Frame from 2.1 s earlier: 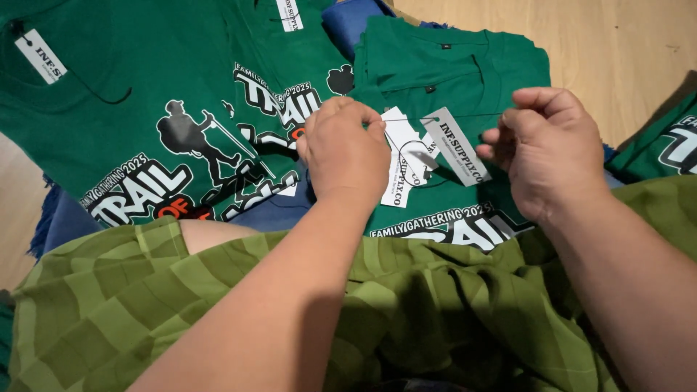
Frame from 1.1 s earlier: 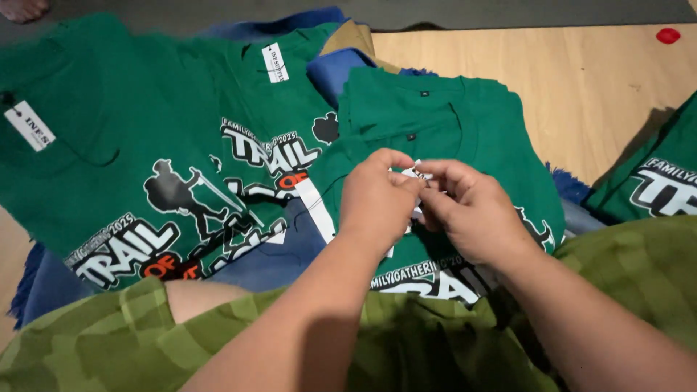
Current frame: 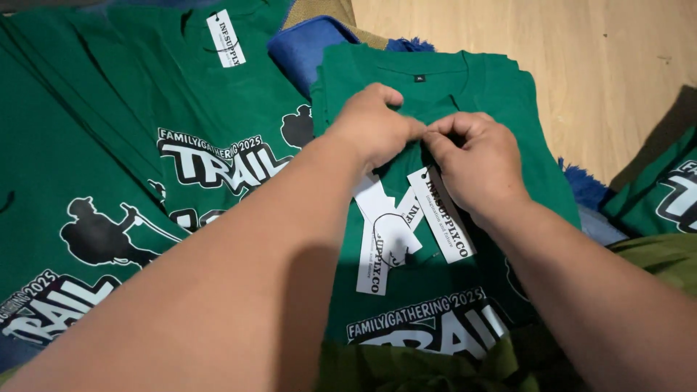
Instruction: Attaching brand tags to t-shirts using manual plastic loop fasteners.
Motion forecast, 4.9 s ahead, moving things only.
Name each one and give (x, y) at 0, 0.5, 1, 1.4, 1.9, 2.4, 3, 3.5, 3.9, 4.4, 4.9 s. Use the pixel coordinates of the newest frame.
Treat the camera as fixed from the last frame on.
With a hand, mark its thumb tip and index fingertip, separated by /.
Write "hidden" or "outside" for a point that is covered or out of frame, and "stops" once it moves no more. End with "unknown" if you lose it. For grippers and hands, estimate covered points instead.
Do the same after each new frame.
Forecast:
black loop fastener cord: (425, 132) (416, 128) (413, 125) (412, 125) (411, 127) (410, 124) (408, 124) (409, 125) (411, 122) (406, 125) (401, 127)
left hand: (402, 132)/(396, 102) (410, 127)/(401, 101) (412, 135)/(410, 123) (412, 120)/(381, 96) (400, 132)/(417, 110) (405, 117)/(396, 101) (406, 125)/(396, 97) (411, 124)/(382, 101) (407, 118)/(385, 100) (406, 123)/(385, 100) (399, 127)/(393, 102)
right hand: (432, 144)/(427, 138) (423, 134)/(417, 131) (420, 130)/(416, 129) (421, 132)/(416, 124) (419, 135)/(413, 127) (418, 133)/(412, 125) (416, 134)/(412, 125) (417, 134)/(411, 126) (422, 130)/(413, 123) (412, 135)/(407, 125) (413, 134)/(403, 125)

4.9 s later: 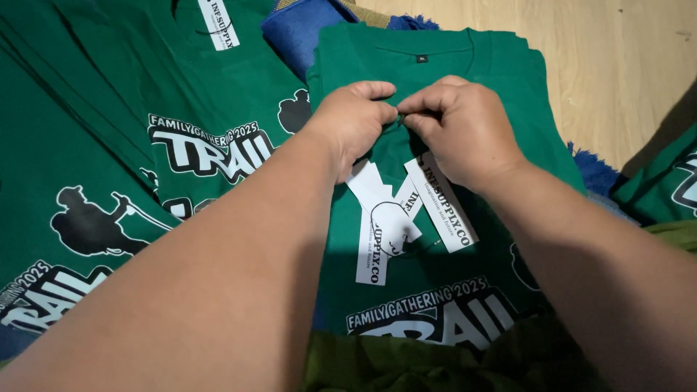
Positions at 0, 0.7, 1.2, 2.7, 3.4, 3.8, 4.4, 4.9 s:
black loop fastener cord: (401, 114) (412, 113) (404, 114) (410, 106) (416, 113) (415, 110) (410, 114) (404, 110)
right hand: (413, 122)/(403, 112) (422, 120)/(413, 113) (417, 122)/(406, 119) (419, 114)/(414, 103) (425, 123)/(426, 80) (424, 115)/(423, 92) (420, 122)/(422, 90) (414, 115)/(414, 94)

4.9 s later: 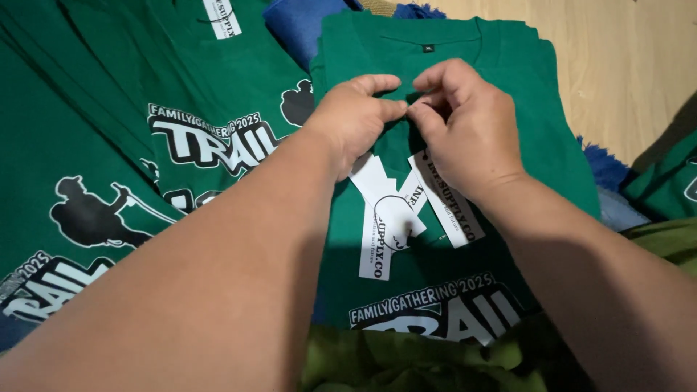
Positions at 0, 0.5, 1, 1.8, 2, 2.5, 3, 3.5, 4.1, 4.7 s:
black loop fastener cord: (411, 105) (420, 102) (425, 101) (420, 105) (413, 101) (418, 104) (412, 105) (417, 105) stops
left hand: (398, 111)/(395, 80) (408, 100)/(407, 106) (406, 107)/(405, 117) (404, 108)/(404, 114) (400, 104)/(404, 115) (399, 108)/(406, 120) (400, 105)/(399, 116) (400, 105)/(392, 117) (406, 99)/(408, 114) (404, 107)/(402, 125)
right hand: (422, 110)/(422, 88) (427, 104)/(433, 96) (426, 104)/(434, 99) (427, 106)/(432, 100) (421, 104)/(428, 87) (429, 104)/(437, 94) (421, 108)/(423, 103) stops

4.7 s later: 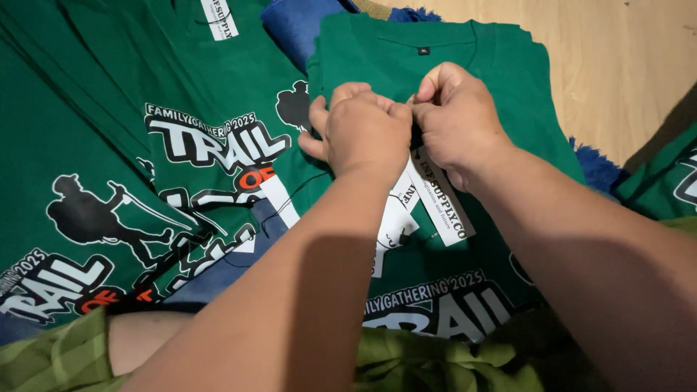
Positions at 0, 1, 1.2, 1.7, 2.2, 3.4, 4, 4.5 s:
black loop fastener cord: (413, 103) (411, 104) (407, 106) (406, 107) (401, 111) (404, 112) (402, 113) (401, 107)

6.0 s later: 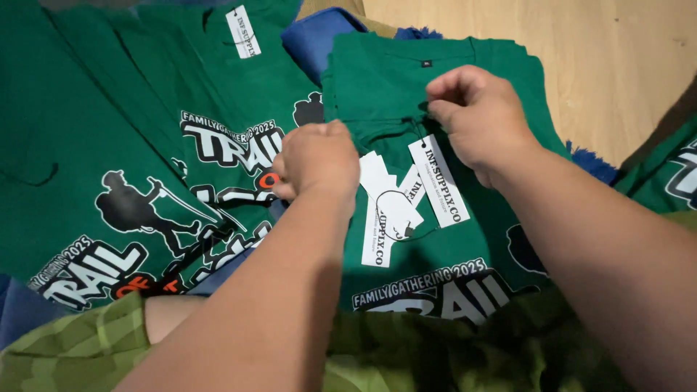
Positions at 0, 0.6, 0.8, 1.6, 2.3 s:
white brand hang tag: (439, 181) (441, 196) (433, 200) (440, 189) (417, 196)
black loop fastener cord: (390, 121) (367, 147) (351, 157) (350, 168) (354, 181)
left hand: (334, 127)/(342, 140) (297, 184)/(304, 191) (284, 189)/(293, 196) (281, 218)/(282, 221) (456, 256)/(451, 260)
right hand: (437, 110)/(431, 98) (451, 170)/(467, 162) (441, 182)/(459, 171) (457, 158)/(453, 175) (433, 161)/(432, 175)

